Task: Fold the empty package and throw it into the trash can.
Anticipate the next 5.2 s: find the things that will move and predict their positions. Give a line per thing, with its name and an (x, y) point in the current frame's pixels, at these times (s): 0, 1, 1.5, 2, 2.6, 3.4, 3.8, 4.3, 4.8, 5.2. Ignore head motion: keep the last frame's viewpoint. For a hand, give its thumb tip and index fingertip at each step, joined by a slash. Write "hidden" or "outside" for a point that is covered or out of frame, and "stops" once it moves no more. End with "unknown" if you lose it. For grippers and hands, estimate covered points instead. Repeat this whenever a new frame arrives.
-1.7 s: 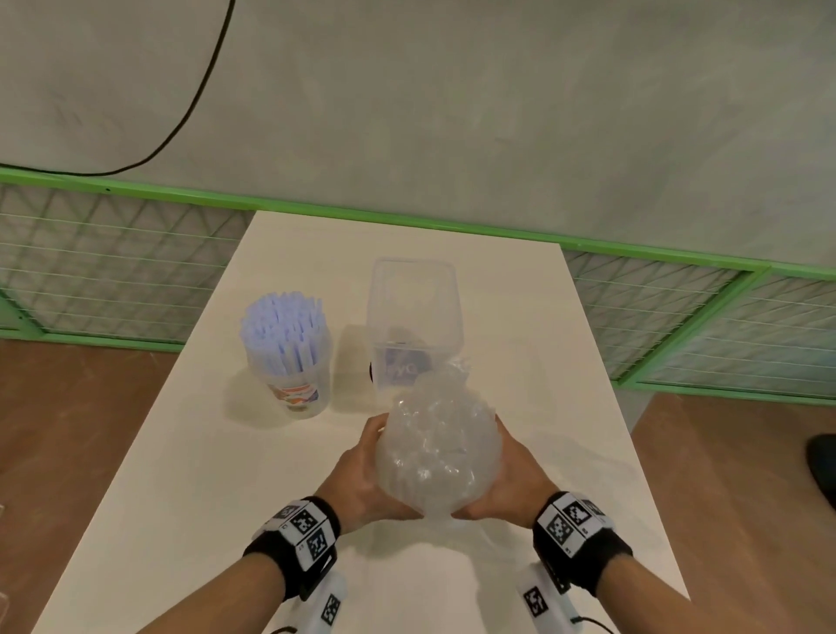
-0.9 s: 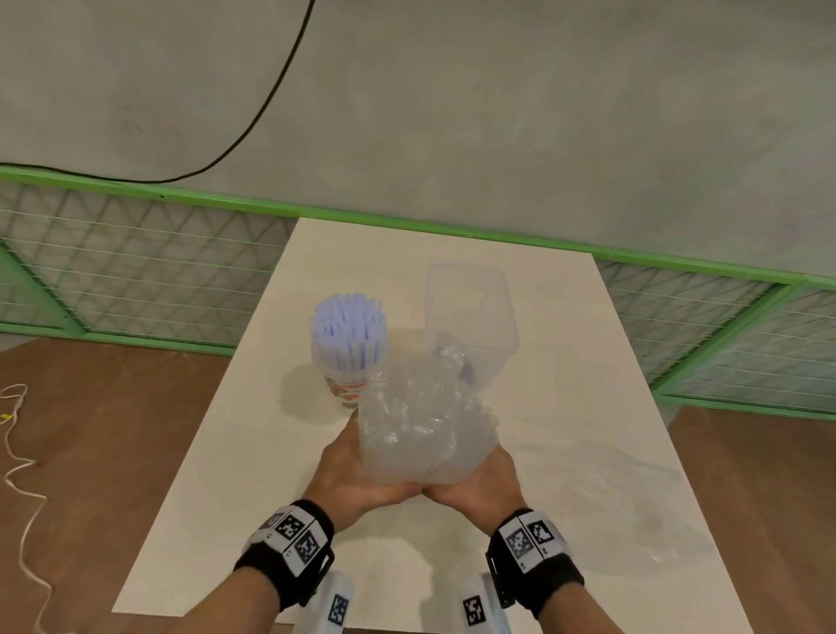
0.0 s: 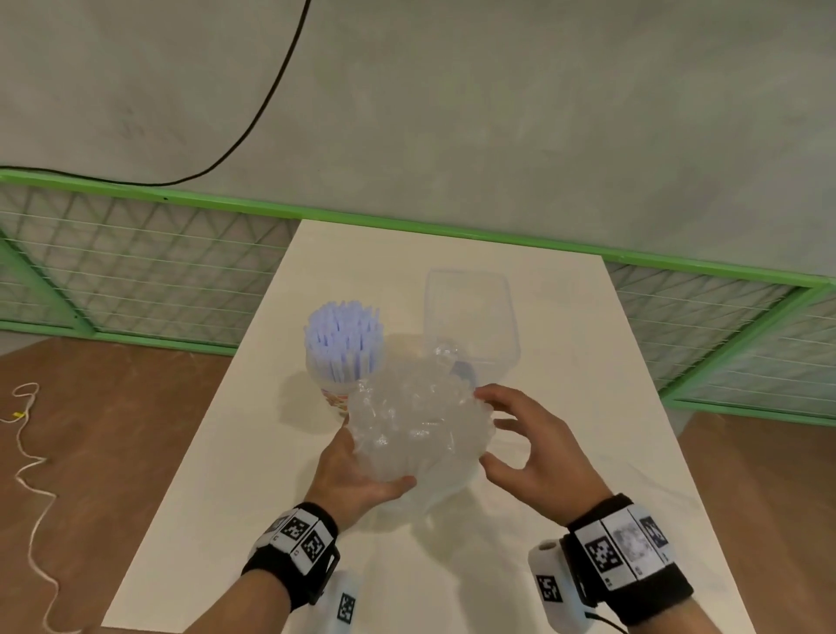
plastic package of clear straws: (418, 429) (395, 426) stops
bunch of clear straws: hidden hidden (455, 379) (475, 357) (603, 222) (476, 322) hidden hidden hidden hidden
left hand: (416, 488)/(381, 432) (401, 482)/(373, 437) (399, 484)/(369, 431) (400, 483)/(367, 426) (401, 482)/(364, 426) (399, 479)/(362, 423) (394, 484)/(362, 430) stops
right hand: (481, 457)/(475, 393) (452, 388)/(447, 375) (465, 327)/(456, 316) (477, 293)/(483, 281) (683, 108)/(706, 96) (512, 280)/(482, 258) (437, 422)/(430, 375) (438, 387)/(431, 363) (434, 378)/(427, 364) (439, 365)/(434, 352)

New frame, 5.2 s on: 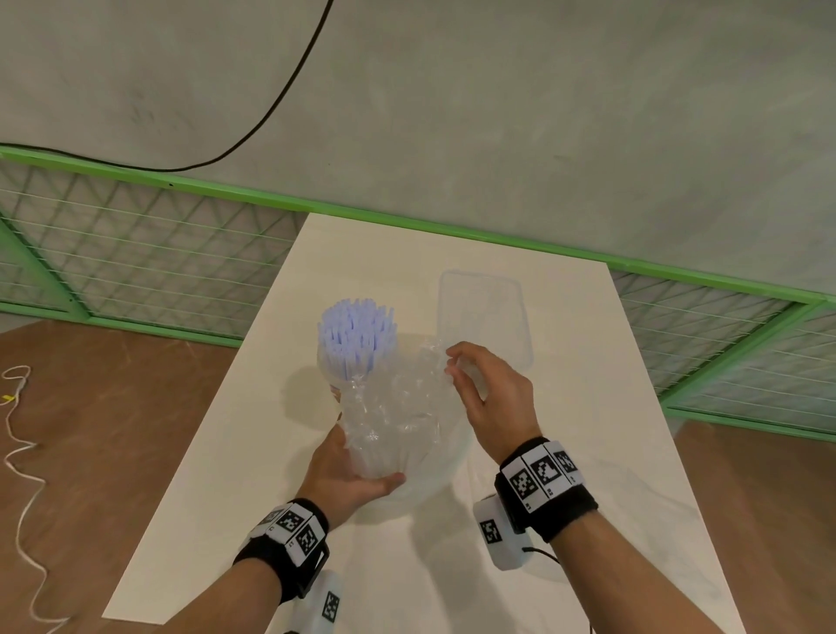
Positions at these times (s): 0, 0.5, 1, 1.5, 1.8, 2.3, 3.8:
bunch of clear straws: (460, 395) (493, 363) (536, 266) (458, 313) (455, 311) (454, 309) hidden
right hand: (454, 367)/(449, 354) (519, 302)/(517, 279) (564, 189)/(567, 170) (446, 332)/(445, 259) (454, 297)/(447, 264) (459, 295)/(450, 262) (442, 411)/(449, 362)

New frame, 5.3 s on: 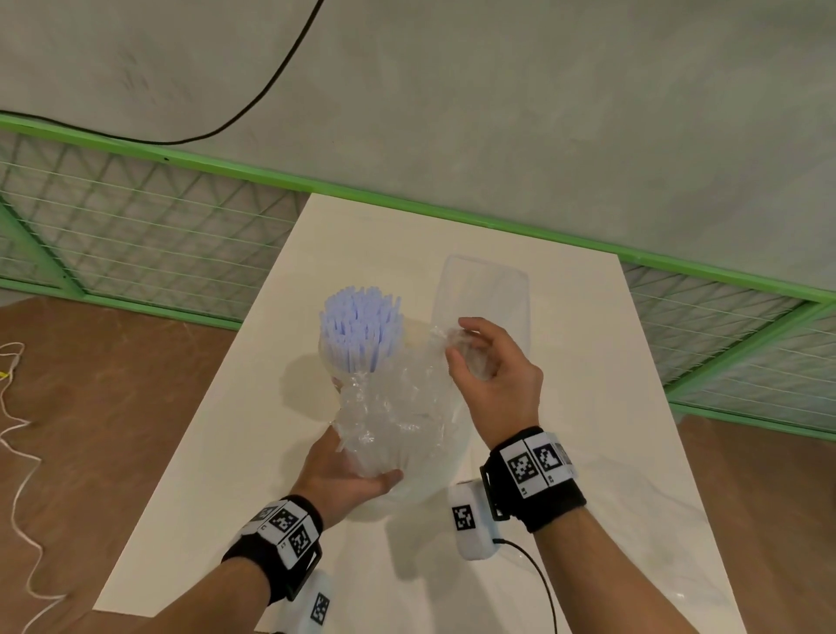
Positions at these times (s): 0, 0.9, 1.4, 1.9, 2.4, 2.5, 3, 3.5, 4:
bunch of clear straws: (461, 373) (454, 366) (458, 363) (465, 352) (460, 355) (459, 355) (464, 357) (510, 323) (554, 253)
right hand: (452, 353)/(462, 325) (444, 337)/(431, 323) (445, 329)/(439, 320) (451, 308)/(455, 303) (447, 318)/(441, 298) (439, 322)/(431, 300) (454, 320)/(455, 309) (535, 248)/(545, 232) (607, 153)/(622, 129)

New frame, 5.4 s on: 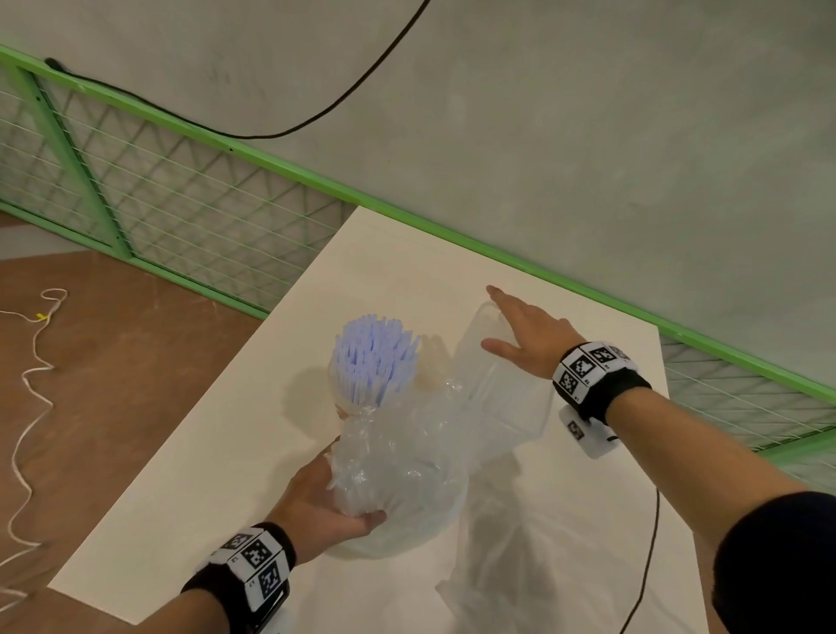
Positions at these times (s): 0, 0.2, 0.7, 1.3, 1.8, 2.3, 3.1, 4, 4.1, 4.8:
plastic package of clear straws: (400, 468) (398, 469) (391, 473) (386, 473) (384, 477) (375, 479) (376, 483) (382, 478) stops
bunch of clear straws: hidden hidden hidden hidden (451, 449) (443, 455) (452, 447) (464, 467) (458, 470) (460, 456)
left hand: (389, 504)/(372, 456) (395, 509)/(372, 454) (381, 520)/(366, 469) (376, 524)/(360, 472) (374, 524)/(360, 473) (372, 531)/(361, 493) (388, 545)/(367, 496) (374, 519)/(357, 476) stops
right hand: (484, 337)/(491, 288) (494, 310)/(493, 271) (467, 454)/(456, 388) (443, 449)/(428, 391) (435, 453)/(434, 424) (420, 447)/(415, 414) (441, 429)/(430, 405) (439, 447)/(431, 424) (429, 456)/(424, 425) (443, 428)/(442, 422)

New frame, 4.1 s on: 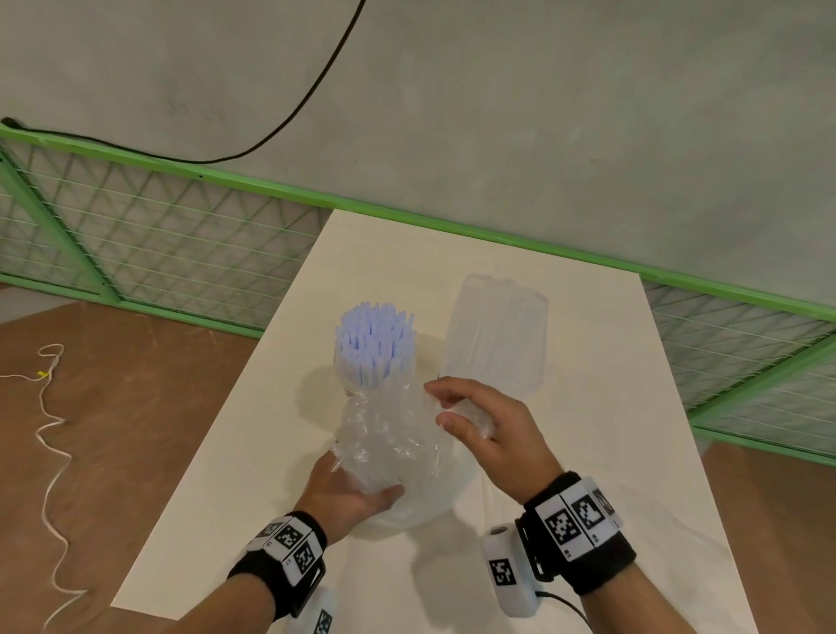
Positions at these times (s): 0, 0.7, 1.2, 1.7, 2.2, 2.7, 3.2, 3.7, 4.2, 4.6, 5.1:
bunch of clear straws: (468, 422) (468, 411) (471, 404) (470, 386) (474, 377) (501, 344) (614, 241) hidden hidden hidden hidden
left hand: (402, 489)/(378, 448) (404, 484)/(380, 452) (400, 488)/(382, 453) (402, 488)/(379, 457) (404, 482)/(375, 455) (402, 485)/(376, 453) (404, 485)/(379, 451) (405, 478)/(374, 453) (403, 479)/(375, 472) (402, 486)/(372, 468) (403, 489)/(371, 465)
right hand: (440, 415)/(430, 388) (448, 389)/(446, 384) (458, 367)/(465, 364) (467, 337)/(473, 304) (455, 322)/(475, 307) (513, 282)/(541, 233) (659, 160)/(738, 95) (503, 314)/(505, 270) (481, 308)/(495, 263) (501, 345)/(480, 270) (486, 323)/(478, 268)

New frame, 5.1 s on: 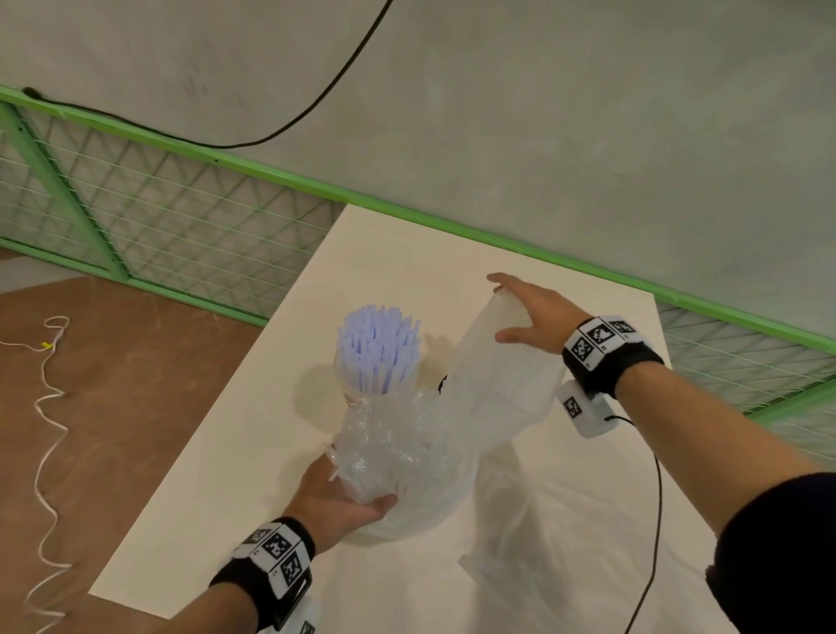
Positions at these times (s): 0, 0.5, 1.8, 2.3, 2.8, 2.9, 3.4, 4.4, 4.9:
bunch of clear straws: hidden hidden (449, 433) (464, 420) (657, 297) (625, 301) hidden hidden hidden
right hand: (493, 336)/(490, 278) (482, 407)/(444, 354) (429, 430)/(432, 396) (457, 379)/(463, 362) (754, 197)/(772, 204) (696, 207)/(713, 208) (515, 336)/(517, 293) (456, 458)/(446, 376) (442, 463)/(440, 425)

